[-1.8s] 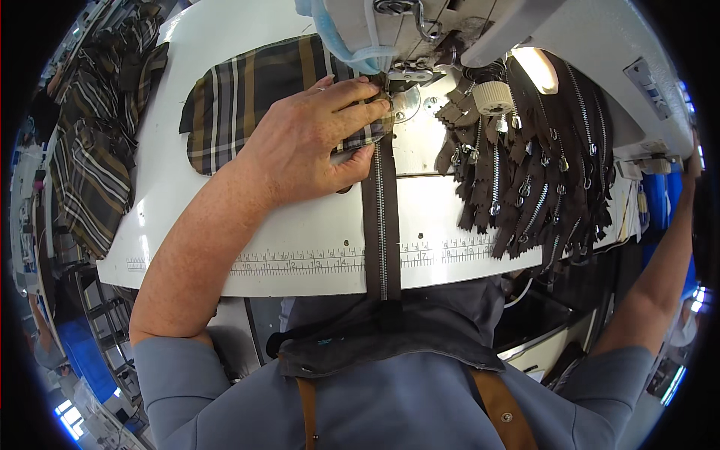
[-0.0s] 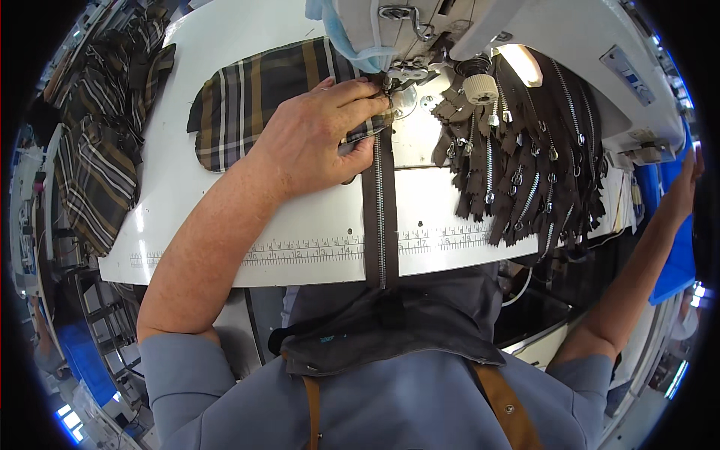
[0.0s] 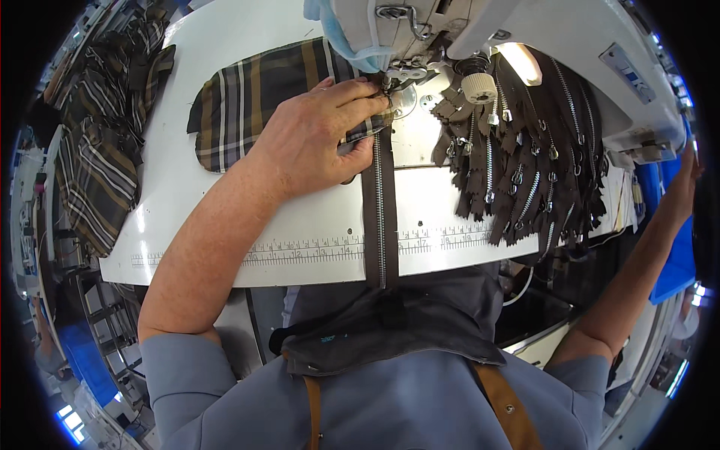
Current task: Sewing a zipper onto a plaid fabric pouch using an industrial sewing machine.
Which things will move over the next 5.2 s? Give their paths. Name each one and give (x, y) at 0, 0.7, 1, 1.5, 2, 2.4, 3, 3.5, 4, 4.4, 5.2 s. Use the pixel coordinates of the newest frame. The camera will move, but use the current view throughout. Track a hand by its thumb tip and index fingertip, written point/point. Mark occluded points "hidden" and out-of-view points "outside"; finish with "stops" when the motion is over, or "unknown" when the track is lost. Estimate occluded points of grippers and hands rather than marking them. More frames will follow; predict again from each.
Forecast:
plaid fabric pouch panel: (281, 103) (278, 101) (277, 101) (279, 101) (280, 100) (275, 100) (275, 78) (278, 92) (278, 88) (273, 92) (283, 118)
brown metal-toothed zipper: (380, 202) (380, 197) (379, 198) (379, 195) (379, 197) (378, 198) (362, 190) (361, 189) (361, 191) (359, 192) (359, 197)
left hand: (359, 136)/(385, 100) (358, 132)/(382, 97) (360, 133)/(378, 99) (355, 133)/(376, 100) (355, 134)/(377, 102) (354, 130)/(377, 99) (340, 101)/(363, 99) (346, 129)/(375, 113) (346, 117)/(382, 103) (351, 115)/(375, 98) (365, 122)/(367, 115)

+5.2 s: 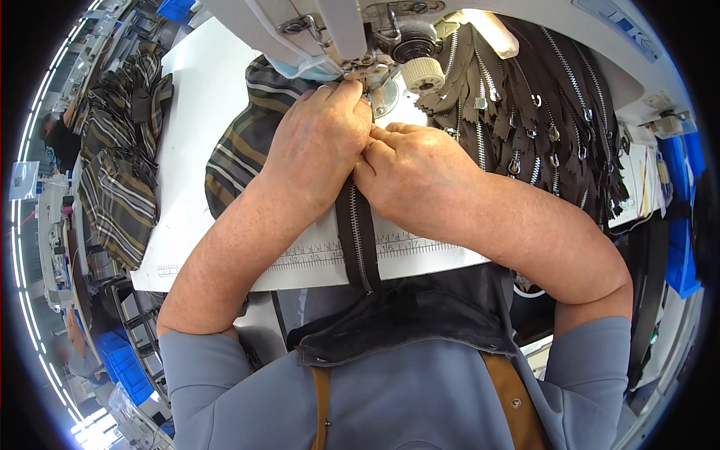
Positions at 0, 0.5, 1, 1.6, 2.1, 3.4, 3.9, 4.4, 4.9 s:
plaid fabric pouch panel: (270, 133) (279, 154) (298, 186) (304, 167) (309, 165) (307, 141) (294, 103) (279, 74) (270, 74)
brown metal-toothed zipper: (353, 200) (354, 204) (357, 206) (380, 218) (382, 203) (376, 235) (365, 181) (356, 147) (360, 142)
left hand: (352, 124)/(353, 117) (345, 121)/(357, 102) (353, 122)/(359, 101) (354, 282)/(350, 181) (331, 232)/(356, 184) (361, 209)/(377, 172) (352, 153)/(369, 121) (336, 126)/(356, 101) (333, 133)/(352, 119)
right hand: (378, 178)/(376, 165) (377, 172)/(374, 160) (376, 167)/(374, 150) (393, 192)/(377, 152) (389, 274)/(368, 230) (406, 265)/(400, 247) (399, 205)/(403, 196) (386, 163)/(391, 155) (391, 181)/(386, 168)

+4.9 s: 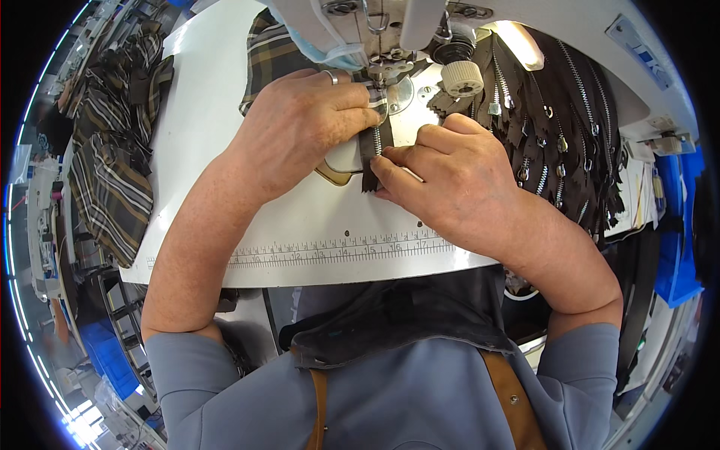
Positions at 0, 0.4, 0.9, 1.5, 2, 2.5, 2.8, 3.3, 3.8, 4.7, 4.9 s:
plaid fabric pouch panel: (287, 62) (286, 61) (280, 65) (278, 87) (275, 92) (275, 94) (277, 94) (275, 110) (274, 113) (281, 69) (288, 65)
brown metal-toothed zipper: (376, 141) (379, 134) (376, 129) (377, 124) (372, 117) (371, 117) (372, 119) (376, 111) (378, 108) stops
left hand: (348, 128)/(368, 116) (347, 120)/(371, 108) (347, 117)/(367, 102) (358, 115)/(375, 96) (352, 122)/(362, 97) (319, 125)/(359, 91) (335, 123)/(364, 99) (351, 119)/(365, 99) (356, 127)/(366, 104) (348, 99)/(345, 76) (350, 73)/(342, 51)
right hand: (404, 182)/(401, 169) (407, 180)/(402, 162) (403, 174)/(407, 162) (373, 195)/(387, 143) (370, 189)/(382, 143) (384, 186)/(390, 149) (384, 189)/(392, 149) (379, 191)/(391, 144) (369, 194)/(392, 146) (371, 195)/(395, 142) (373, 195)/(393, 140)

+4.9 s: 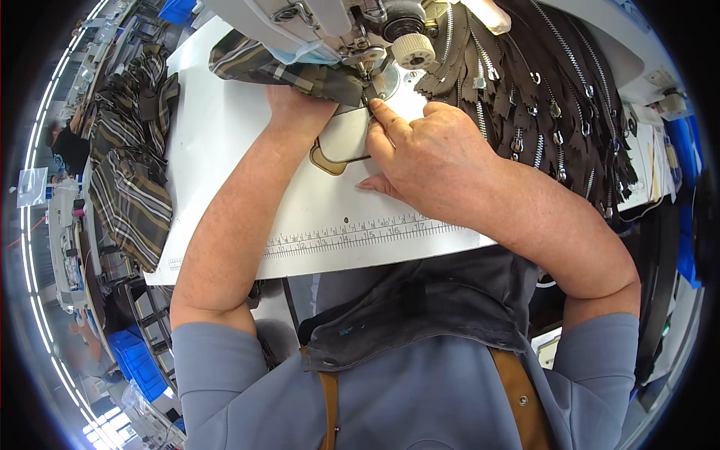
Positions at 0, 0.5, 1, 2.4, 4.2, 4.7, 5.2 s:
plaid fabric pouch panel: (283, 70) (272, 85) (277, 106) (275, 111) (278, 97) (282, 106) (276, 105)
left hand: (343, 70)/(332, 50) (312, 128)/(340, 92) (342, 114)/(350, 91) (354, 127)/(366, 97) (351, 121)/(369, 89) (358, 128)/(373, 96) (358, 122)/(369, 91)
right hand: (374, 184)/(388, 129) (371, 187)/(389, 134) (372, 190)/(391, 143) (375, 185)/(398, 156) (447, 26)/(439, 29) (429, 21)/(433, 37) (429, 20)/(433, 48)

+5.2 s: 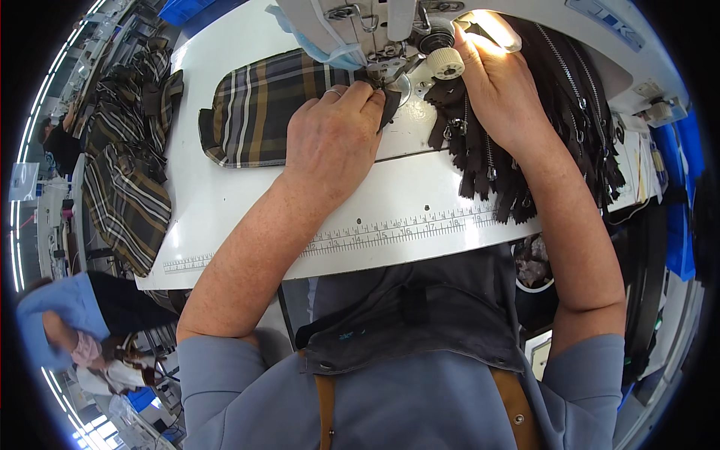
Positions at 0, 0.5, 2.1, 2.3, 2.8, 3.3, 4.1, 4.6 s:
plaid fabric pouch panel: (287, 107) (287, 107) (241, 237) (250, 283) (288, 329) (338, 262) (323, 257) (254, 303)
brown metal-toothed zipper: hidden hidden (281, 188) (285, 283) (360, 354) (426, 292) (402, 288) (274, 256)
left hand: (365, 127)/(379, 98) (367, 126)/(380, 97) (222, 201)/(242, 187) (218, 247)/(252, 211) (171, 267)/(217, 231) (280, 245)/(257, 218) (249, 231)/(277, 230) (219, 258)/(205, 233)
right hand: (445, 35)/(441, 60) (445, 33)/(440, 55) (364, 202)/(318, 158) (301, 240)/(232, 219) (293, 252)/(236, 275) (321, 204)/(332, 190) (340, 246)/(330, 217) (338, 283)/(320, 121)

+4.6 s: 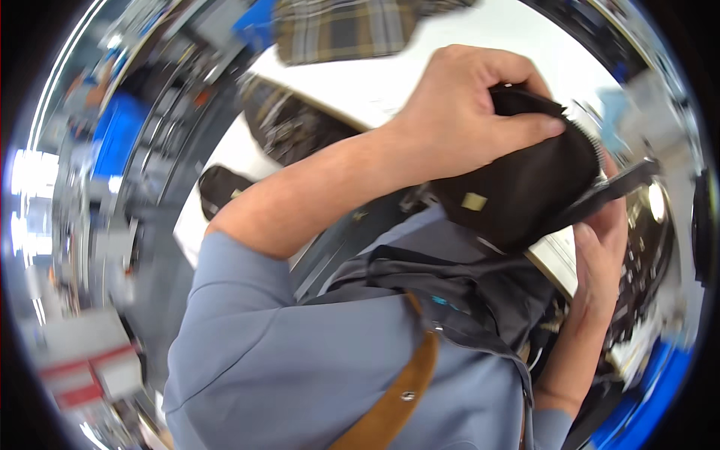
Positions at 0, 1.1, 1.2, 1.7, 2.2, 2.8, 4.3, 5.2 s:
plaid fabric pouch panel: (518, 180) (244, 199) (241, 196) (247, 193) (266, 181) hidden hidden hidden
brown metal-toothed zipper: (594, 180) (228, 230) (236, 234) hidden hidden hidden hidden hidden
plaid fabric pouch panel: (343, 25) (343, 25) (343, 25) (353, 17) (424, 58) (525, 218) (508, 193) (480, 154)
left hand: (547, 139)/(531, 113) (215, 206)/(200, 208) (218, 180)/(199, 176) (354, 3)/outside (436, 25)/(437, 12) (554, 167)/(546, 163) (497, 73)/(503, 47) (529, 142)/(538, 132)
right hand: (572, 223)/(589, 148) (555, 214)/(555, 203) (550, 214)/(552, 203) (544, 220)/(546, 210) (539, 223)/(546, 201) (590, 192)/(581, 186) (577, 181)/(577, 177) (643, 257)/(650, 263)

